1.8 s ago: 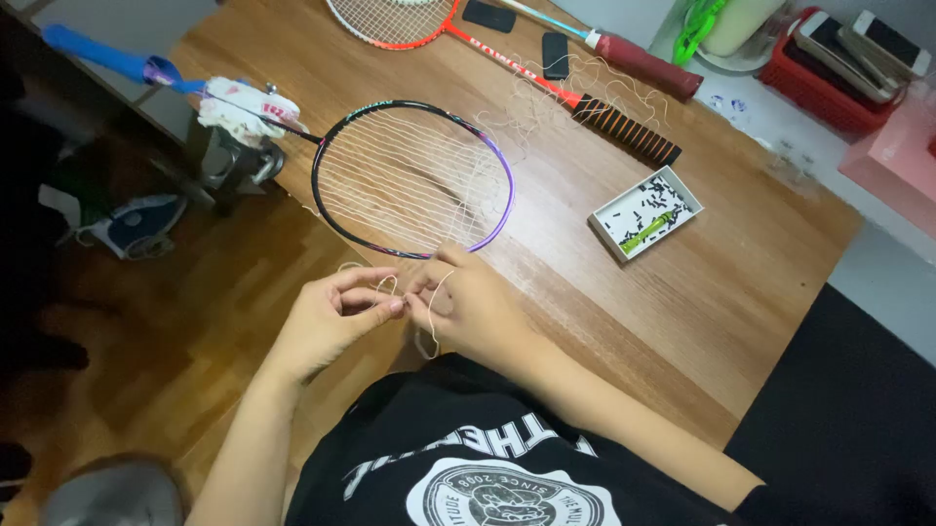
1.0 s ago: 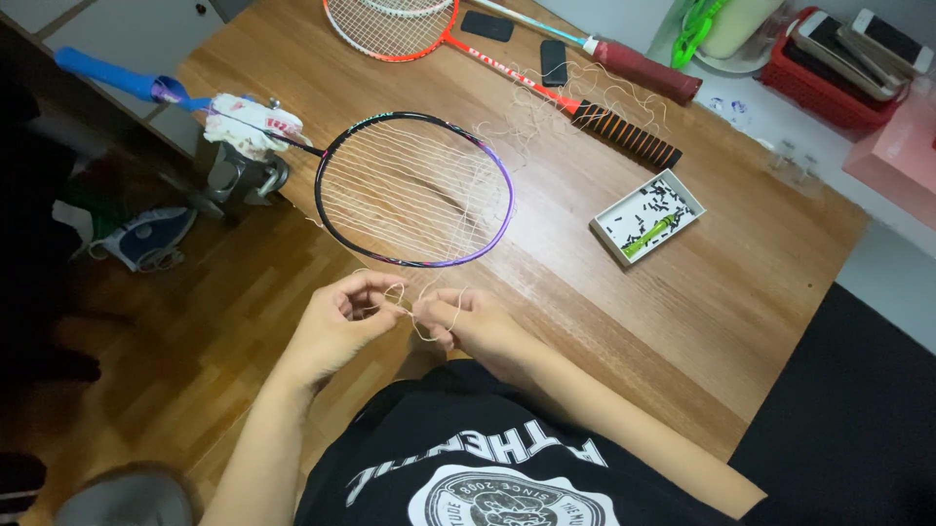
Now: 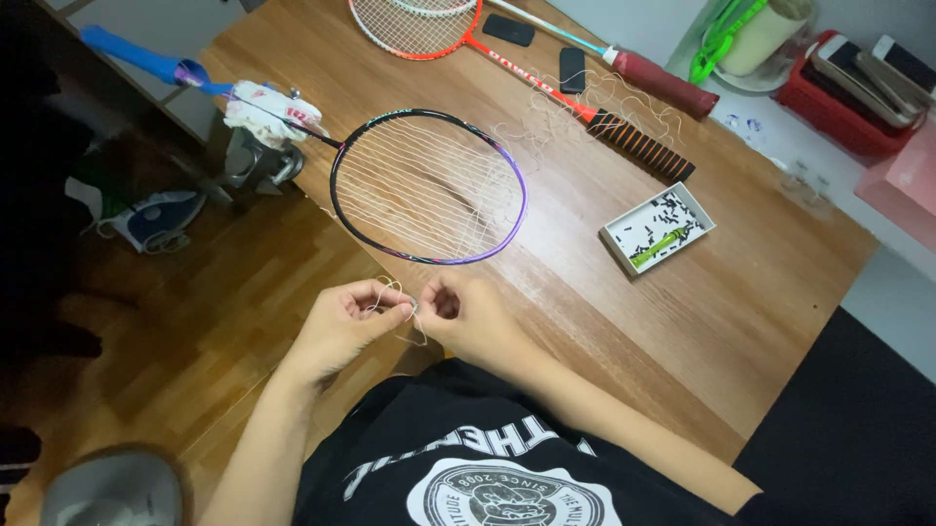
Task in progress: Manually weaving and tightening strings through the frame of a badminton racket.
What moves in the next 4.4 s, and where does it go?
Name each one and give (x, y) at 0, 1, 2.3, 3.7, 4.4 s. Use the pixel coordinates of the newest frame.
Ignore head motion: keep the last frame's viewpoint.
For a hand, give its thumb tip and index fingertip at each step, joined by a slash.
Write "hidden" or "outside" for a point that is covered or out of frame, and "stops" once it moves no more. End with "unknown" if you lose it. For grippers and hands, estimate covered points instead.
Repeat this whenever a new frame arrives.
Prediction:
left hand: (408, 311)/(412, 304) (407, 311)/(409, 300) (413, 310)/(421, 304) (421, 308)/(428, 303) (407, 286)/(420, 292)
right hand: (418, 314)/(425, 313) (429, 300)/(425, 297) (436, 302)/(429, 296) (434, 297)/(432, 295) (425, 299)/(434, 288)

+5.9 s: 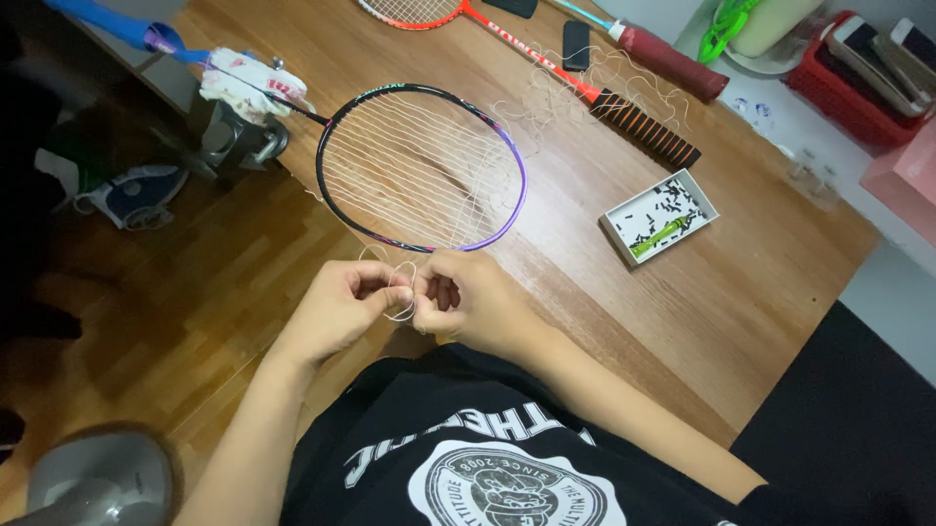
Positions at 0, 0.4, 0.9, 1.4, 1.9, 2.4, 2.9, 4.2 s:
white racket string: (401, 289) (403, 288) (406, 300) (397, 298) (400, 305) (387, 295) (378, 299) (429, 290)
left hand: (406, 295)/(409, 292) (409, 290)/(413, 282) (409, 292)/(417, 292) (377, 272)/(390, 275) (379, 271)/(371, 269) (293, 236)/(319, 251) (306, 241)/(335, 281) (425, 335)/(405, 226)
right hand: (417, 310)/(426, 301) (412, 296)/(423, 286) (416, 306)/(430, 292) (417, 313)/(428, 303) (429, 319)/(435, 309) (432, 311)/(444, 303) (420, 285)/(422, 289) (433, 246)/(414, 309)

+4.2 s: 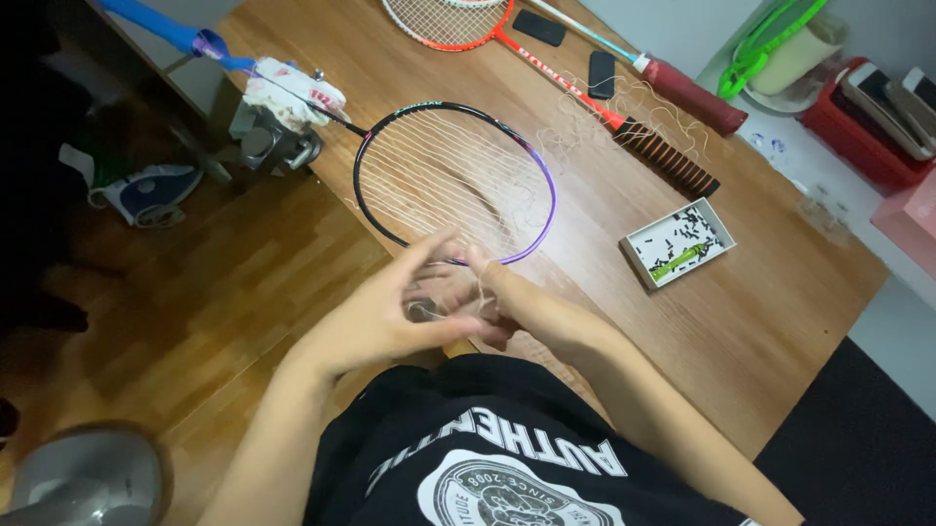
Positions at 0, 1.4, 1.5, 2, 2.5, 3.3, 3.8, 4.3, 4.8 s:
white racket string: (471, 292) (384, 320) (367, 311) (453, 336) (505, 304) (588, 48) (551, 152) (515, 124) (527, 107)
left hand: (469, 333)/(452, 229) (332, 339)/(349, 321) (267, 332)/(283, 317) (266, 322)/(284, 309) (378, 237)/(390, 255) (542, 125)/(547, 129) (550, 129)/(549, 127) (514, 73)/(520, 91) (529, 74)/(521, 61)
right hand: (477, 250)/(449, 311) (448, 273)/(436, 265) (461, 278)/(451, 266) (508, 287)/(499, 286) (528, 134)/(521, 146) outside (557, 156)/(552, 159) (517, 124)/(521, 130) (549, 92)/(540, 89)

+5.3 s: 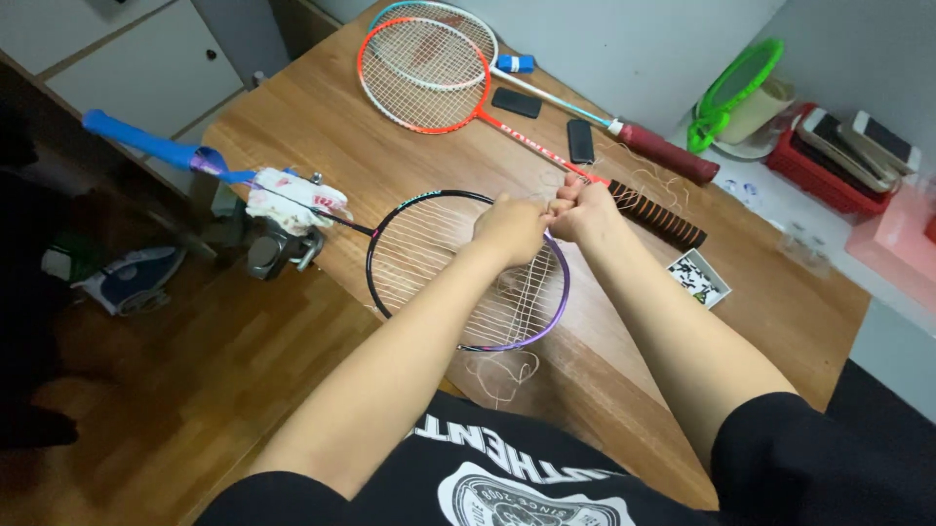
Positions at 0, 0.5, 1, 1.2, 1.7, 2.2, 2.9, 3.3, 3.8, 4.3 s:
white racket string: (548, 219) (546, 227) (492, 385) (493, 385) (527, 409) (565, 438) (596, 429) (507, 428) (458, 448) (458, 455)
left hand: (550, 217)/(547, 219) (542, 232)/(539, 232) (547, 244)/(550, 253) (554, 243)/(553, 247) (552, 248)/(550, 251) (540, 253)/(543, 241) (489, 397)/(494, 385) (462, 432)/(481, 443) (431, 491)/(442, 507) (418, 487)/(430, 509)
right hand: (572, 185)/(569, 174) (570, 185)/(571, 181) (556, 335)/(509, 331) (527, 363)/(515, 355) (575, 429)/(561, 442) (617, 465)/(615, 475) (690, 454)/(685, 467) (645, 413)/(629, 413) (487, 390)/(473, 398) (508, 393)/(492, 408)

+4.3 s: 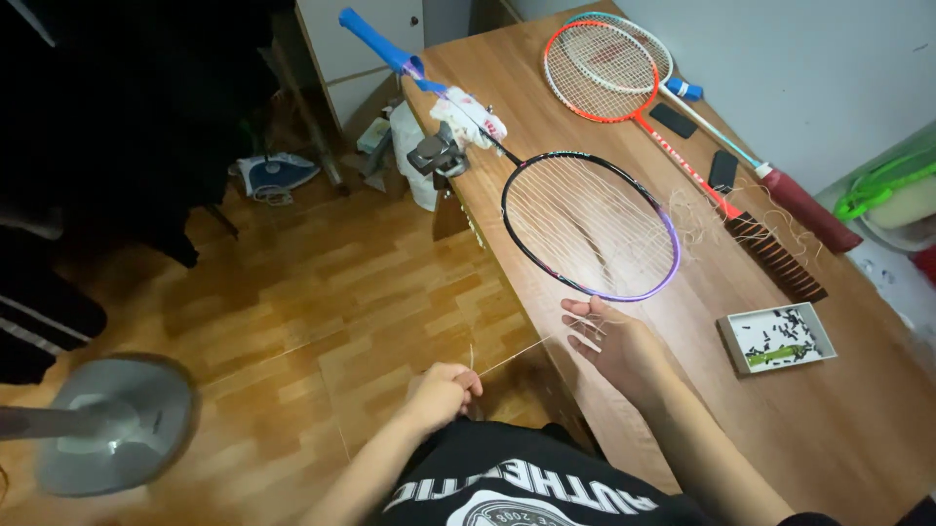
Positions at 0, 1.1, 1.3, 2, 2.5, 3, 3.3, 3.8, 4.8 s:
white racket string: (526, 348) (598, 340) (631, 332) (610, 331) (604, 320) (604, 351) (608, 358) (632, 370) (591, 355)
left hand: (474, 373)/(477, 394) (588, 309)/(591, 318) (613, 306)/(616, 315) (603, 301)/(611, 319) (602, 302)/(601, 312) (597, 325)/(608, 335) (575, 320)/(586, 325) (584, 318)/(594, 322) (576, 335)/(580, 322)
right hand: (601, 297)/(579, 308) (628, 375)/(605, 387) (667, 349)/(650, 371) (667, 370)/(670, 389) (676, 350)/(672, 378) (621, 350)/(615, 360) (703, 340)/(693, 347) (753, 367)/(729, 361) (591, 341)/(583, 335)

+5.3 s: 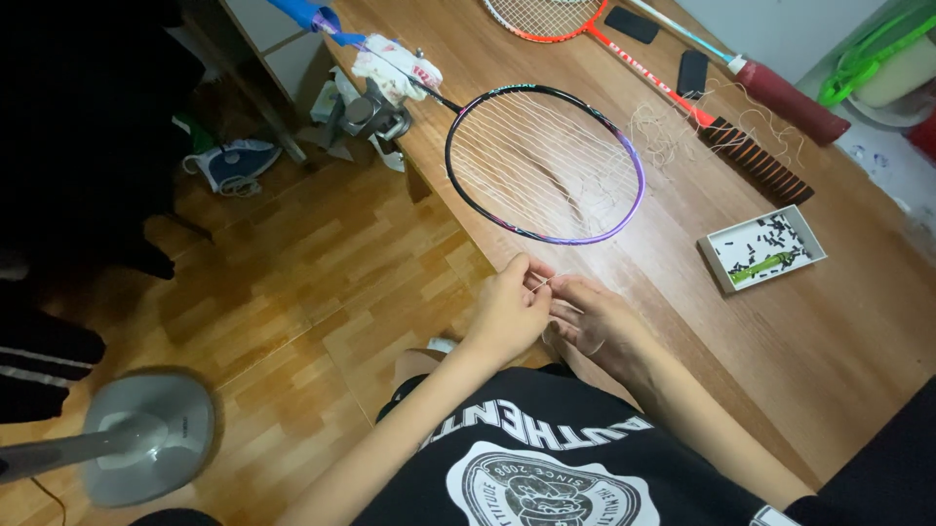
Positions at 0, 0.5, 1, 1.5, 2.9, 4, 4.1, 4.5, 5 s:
white racket string: (563, 310) (570, 309) (564, 300) (576, 284) (555, 239) (530, 256) (529, 256) (525, 256) (519, 262)
left hand: (547, 286)/(549, 275) (558, 281)/(550, 283) (564, 286)/(556, 283) (575, 263)/(571, 260) (560, 235)/(555, 245) (527, 247)/(523, 254) (525, 249)/(522, 257) (524, 245)/(533, 256) (526, 265)/(530, 267)
right hand: (562, 283)/(554, 283) (572, 282)/(563, 284) (571, 282)/(563, 284) (583, 268)/(573, 273) (561, 220)/(576, 217) (536, 252)/(536, 252) (536, 259)/(533, 256) (527, 263)/(534, 258) (512, 268)/(517, 261)

